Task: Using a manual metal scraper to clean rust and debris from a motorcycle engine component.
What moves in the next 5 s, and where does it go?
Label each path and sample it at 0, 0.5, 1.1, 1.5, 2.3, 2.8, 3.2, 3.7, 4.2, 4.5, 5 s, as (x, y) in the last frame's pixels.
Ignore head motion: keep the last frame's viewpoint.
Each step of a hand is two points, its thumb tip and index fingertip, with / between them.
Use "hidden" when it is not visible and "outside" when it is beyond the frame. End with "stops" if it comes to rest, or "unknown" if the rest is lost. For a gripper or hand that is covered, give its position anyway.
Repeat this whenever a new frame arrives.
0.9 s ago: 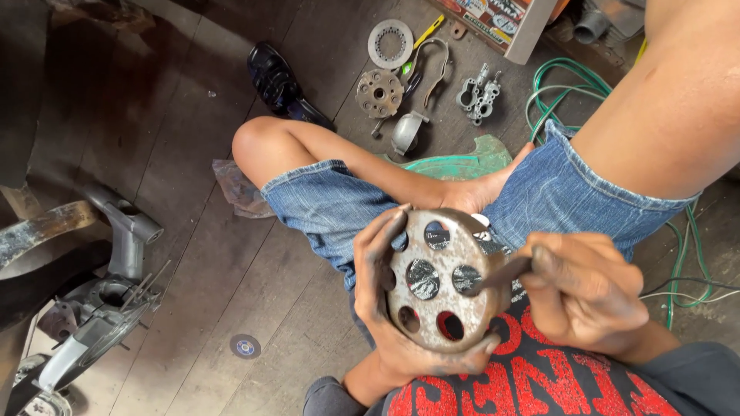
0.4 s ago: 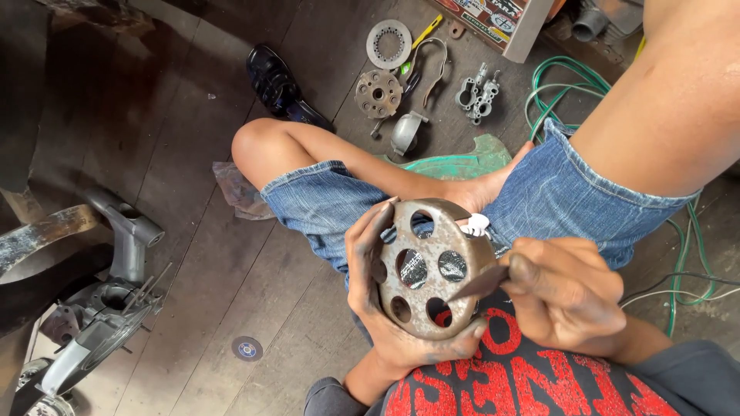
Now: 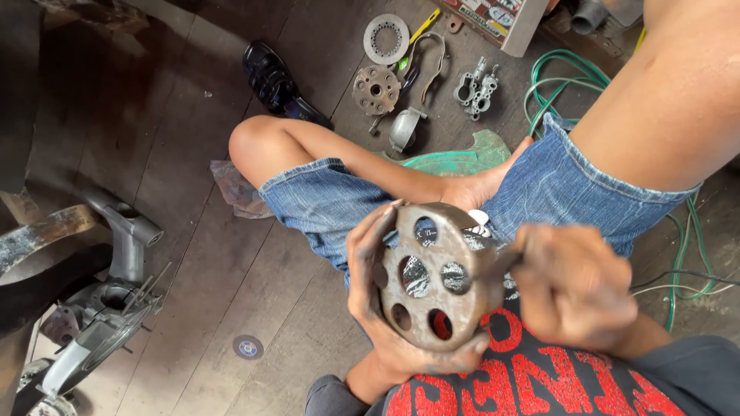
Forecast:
rusty round clutch housing with holes: (432, 275) (416, 263) (419, 260) (446, 269) (436, 265) (433, 275) (416, 267) (419, 267) (427, 269) (428, 259) (440, 267)
dark pointed metal scraper blade: (495, 268) (477, 243) (483, 263) (502, 231) (489, 281) (481, 275) (463, 269) (459, 296) (482, 283) (481, 285) (504, 246)
left hand: (483, 332)/(389, 206) (475, 312)/(368, 199) (486, 307)/(371, 201) (501, 314)/(390, 215) (496, 312)/(386, 213) (492, 322)/(384, 216) (473, 310)/(366, 216) (479, 314)/(372, 216) (489, 311)/(379, 215) (488, 301)/(377, 211) (499, 310)/(390, 212)
right hand: (514, 257)/(518, 244) (501, 242)/(504, 226) (506, 257)/(513, 242) (534, 235)/(540, 227) (522, 254)/(525, 254) (513, 248)/(511, 248) (502, 257)/(489, 260) (504, 264)/(498, 276) (526, 245)/(525, 251) (525, 249)/(526, 257) (535, 227)/(541, 223)

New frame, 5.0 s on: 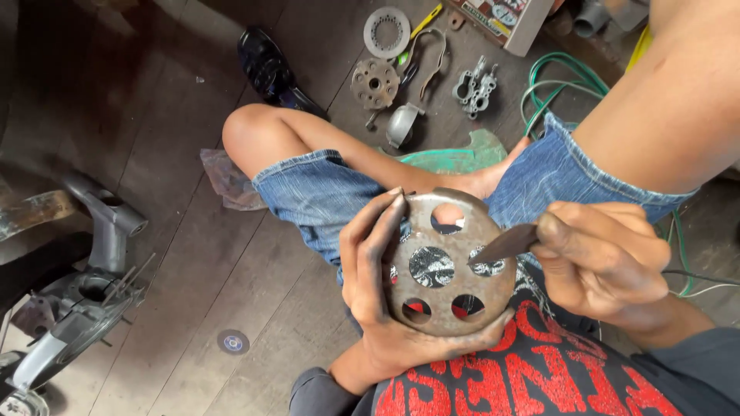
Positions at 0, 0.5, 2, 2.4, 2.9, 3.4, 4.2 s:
rusty round clutch housing with holes: (445, 263) (443, 260) (430, 257) (437, 255) (439, 257) (435, 253) (456, 262)
dark pointed metal scraper blade: (506, 244) (479, 282) (487, 278) (500, 245) (504, 245) (495, 231) (488, 93)
left hand: (503, 309)/(396, 203) (500, 305)/(401, 205) (494, 310)/(384, 197) (493, 309)/(389, 195) (495, 309)/(393, 194) (487, 307)/(387, 190) (468, 350)/(449, 178)
right hand: (539, 225)/(547, 221) (529, 247)/(525, 254) (530, 252)/(534, 250) (525, 243)/(532, 238) (523, 243)/(532, 237) (523, 234)/(526, 226) (496, 116)/(489, 78)

